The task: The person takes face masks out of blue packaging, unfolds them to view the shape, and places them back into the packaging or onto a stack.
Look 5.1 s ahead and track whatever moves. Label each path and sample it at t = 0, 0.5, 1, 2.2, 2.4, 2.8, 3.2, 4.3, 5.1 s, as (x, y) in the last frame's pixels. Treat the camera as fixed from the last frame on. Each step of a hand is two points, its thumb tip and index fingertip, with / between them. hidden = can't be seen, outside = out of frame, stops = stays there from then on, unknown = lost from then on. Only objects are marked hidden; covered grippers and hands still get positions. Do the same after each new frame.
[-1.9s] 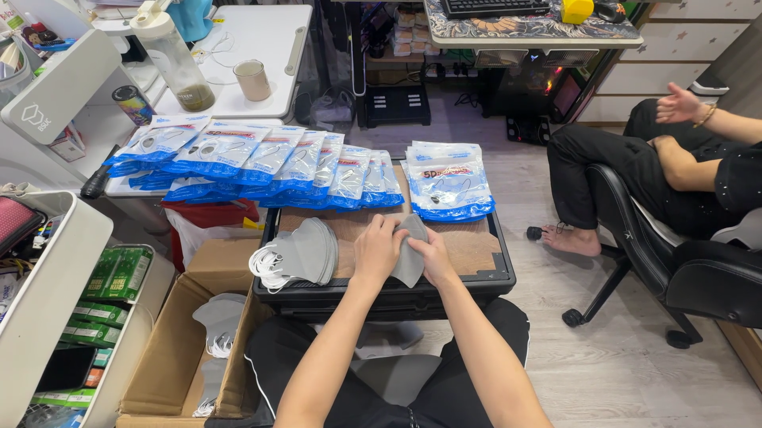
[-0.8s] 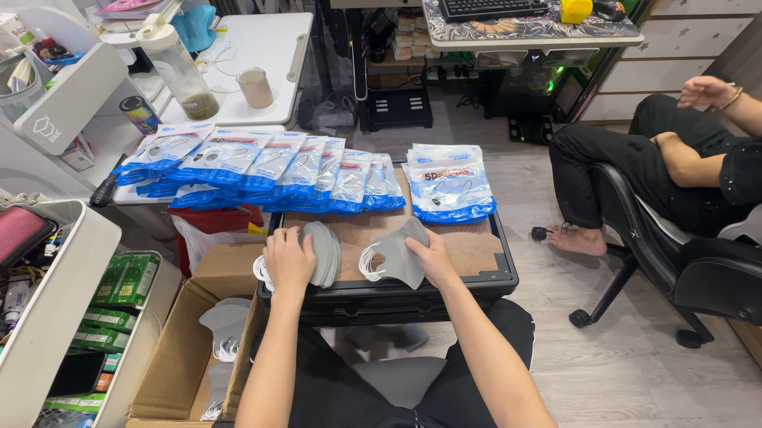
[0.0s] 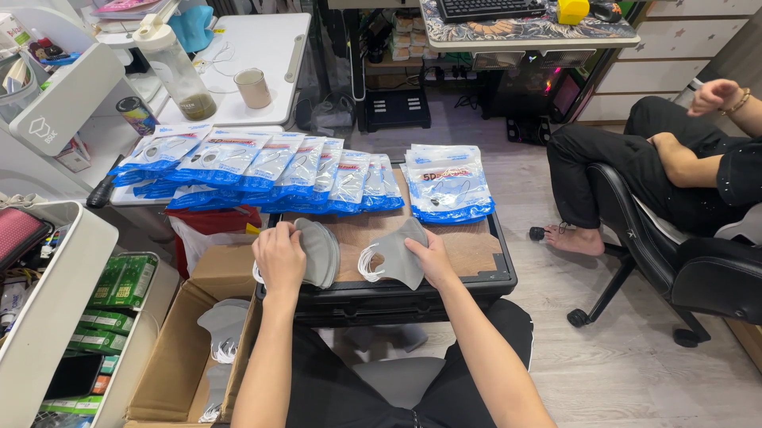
grey face mask: (310, 252) (379, 253) (408, 254) hidden hidden hidden hidden hidden hidden
grey face mask: hidden (307, 255) (307, 255) (307, 255) (307, 255) (307, 255) (310, 254) (405, 251) hidden
left hand: (297, 234)/(293, 234) (376, 230)/(373, 222) (405, 230)/(401, 226) (305, 234)/(302, 231) (309, 239)/(302, 237) (310, 240)/(296, 236) (309, 241)/(296, 237) (400, 229)/(396, 222) (406, 233)/(399, 229)
right hand: (404, 240)/(403, 228) (405, 239)/(403, 228) (426, 222)/(404, 220) (405, 242)/(404, 227) (406, 242)/(405, 227) (405, 242)/(405, 227) (405, 243)/(405, 227) (407, 235)/(403, 228) (404, 242)/(403, 229)

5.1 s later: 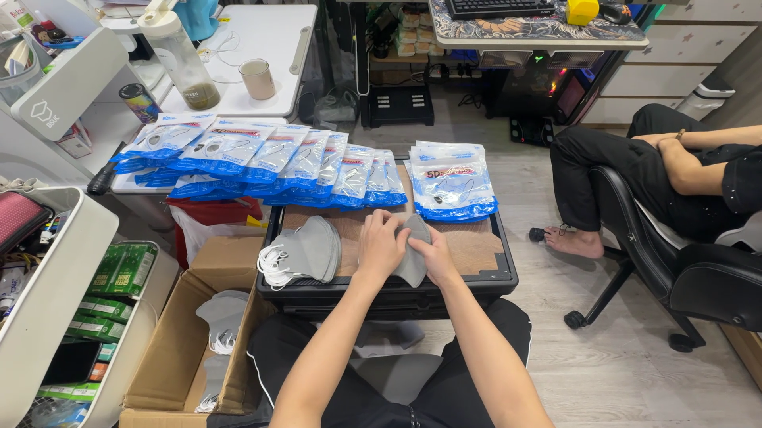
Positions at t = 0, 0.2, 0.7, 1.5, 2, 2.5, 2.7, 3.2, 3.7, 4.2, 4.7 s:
bunch of grey face masks: (411, 252) (410, 252) (400, 251) (401, 252) (400, 255) (408, 257) (411, 257) (409, 253) (408, 255) (405, 254) (395, 252)
grey face mask: (310, 248) (310, 248) (310, 248) (310, 248) (314, 245) (407, 255) (410, 255) hidden hidden hidden hidden
left hand: (408, 230)/(401, 226) (406, 232)/(404, 225) (315, 225)/(309, 213) (315, 230)/(299, 223) (305, 229)/(303, 226) (406, 229)/(402, 224) (408, 229)/(404, 225) (406, 226)/(401, 222) (406, 227)/(402, 225) (406, 229)/(401, 225) (316, 232)/(304, 218)

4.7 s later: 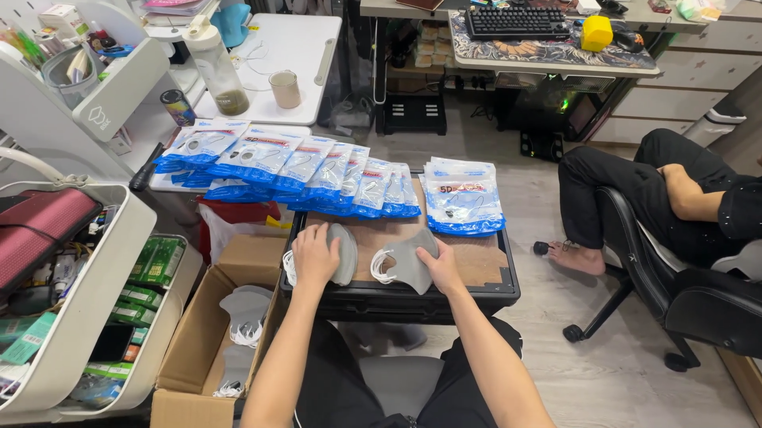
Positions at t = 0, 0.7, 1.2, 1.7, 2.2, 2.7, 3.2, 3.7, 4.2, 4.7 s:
bunch of grey face masks: (408, 262) (407, 260) (408, 261) (408, 260) (422, 262) (420, 262) (419, 262) (413, 273) (407, 269) (419, 279)
blue and white mask pouch: (463, 206) (463, 206) (463, 206) (463, 206) (463, 206) (463, 206) (463, 206) (463, 206) (462, 208) (435, 240)
grey face mask: (336, 253) (336, 253) (337, 255) (337, 252) (405, 259) (419, 259) hidden hidden hidden hidden
left hand: (338, 239)/(327, 225) (338, 243)/(321, 227) (336, 243)/(328, 235) (330, 234)/(328, 232) (406, 238)/(405, 231) (418, 240)/(414, 237) (418, 241)/(409, 232) (451, 215)/(449, 203) (464, 234)/(462, 228) (385, 240)/(397, 245)

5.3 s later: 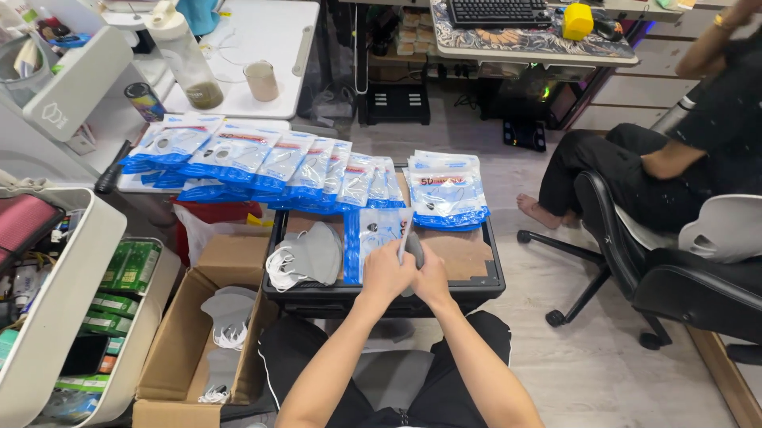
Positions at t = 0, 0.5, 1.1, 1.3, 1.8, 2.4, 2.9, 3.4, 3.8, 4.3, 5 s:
bunch of grey face masks: (413, 254) (413, 267) (414, 275) (408, 273) (415, 279) (408, 273) (414, 261) hidden hidden hidden hidden
blue and white mask pouch: (376, 244) (376, 239) (381, 247) (376, 248) (380, 243) (391, 242) (397, 243) (409, 267) (400, 283) (395, 284) (394, 288)
left hand: (408, 254)/(406, 248) (399, 263)/(398, 245) (405, 247)/(406, 262) (413, 275)/(410, 259) (398, 280)/(409, 267) (391, 282)/(400, 268) (397, 280)/(405, 263) (412, 303)/(412, 260) (380, 260)/(388, 261) (377, 254)/(381, 256) (378, 254)/(382, 259)
right hand: (400, 258)/(403, 252) (410, 260)/(411, 249) (410, 270)/(405, 252) (405, 266)/(406, 249) (410, 268)/(421, 271) (400, 263)/(413, 263) (392, 268)/(408, 258) (412, 262)/(415, 260) (418, 260)/(421, 249) (425, 259)/(426, 261) (416, 259)/(417, 257)

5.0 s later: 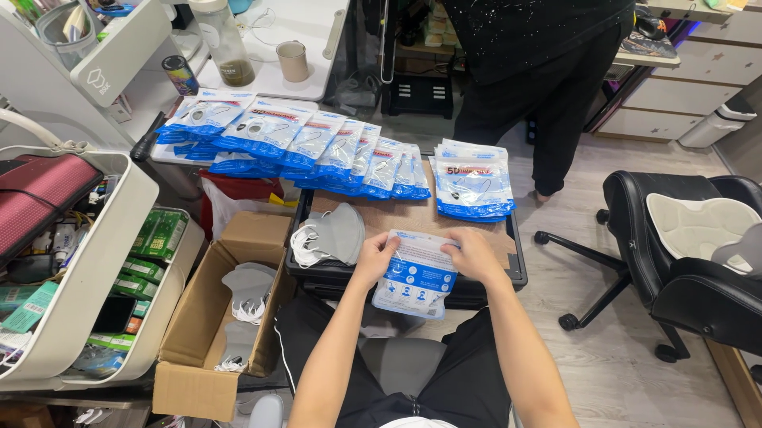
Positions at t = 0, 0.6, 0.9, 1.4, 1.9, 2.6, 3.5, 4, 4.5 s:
blue and white mask pouch: (417, 275) (414, 277) (416, 279) (416, 281) (414, 281) (412, 281) (405, 267) (225, 87) (220, 110)
left hand: (403, 239)/(407, 245) (406, 240)/(410, 248) (409, 241)/(411, 249) (411, 243)/(412, 251) (411, 245)/(411, 243) (410, 251)/(409, 251) (378, 297)/(368, 245) (223, 96)/(214, 81) (239, 114)/(237, 112)
right hand: (442, 247)/(442, 246) (433, 252)/(436, 250) (427, 249)/(430, 248) (421, 247)/(425, 247) (416, 248)/(418, 246) (413, 254)/(416, 251) (438, 261)/(447, 264) (443, 231)/(447, 221) (443, 233)/(440, 233)

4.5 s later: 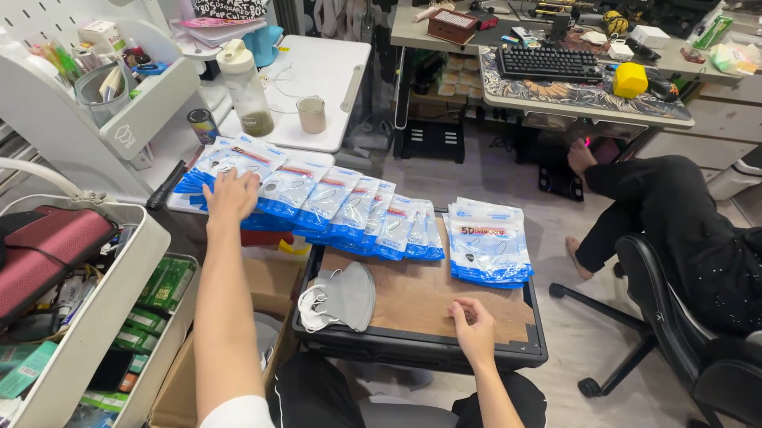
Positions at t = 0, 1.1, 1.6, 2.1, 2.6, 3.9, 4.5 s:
grey face mask: (348, 296) (348, 296) (348, 296) (356, 293) (401, 304) (423, 307) (423, 308)
left hand: (254, 175)/(252, 170) (364, 286)/(341, 265) (363, 286)/(344, 268) (351, 278)/(352, 270) (400, 289)/(403, 277) (354, 285)/(341, 272) (350, 286)/(339, 273)
right hand: (455, 304)/(452, 303) (435, 301)/(429, 295) (436, 305)/(429, 299) (439, 297)/(429, 291) (445, 293)/(425, 286) (428, 299)/(430, 289) (426, 301)/(429, 291)

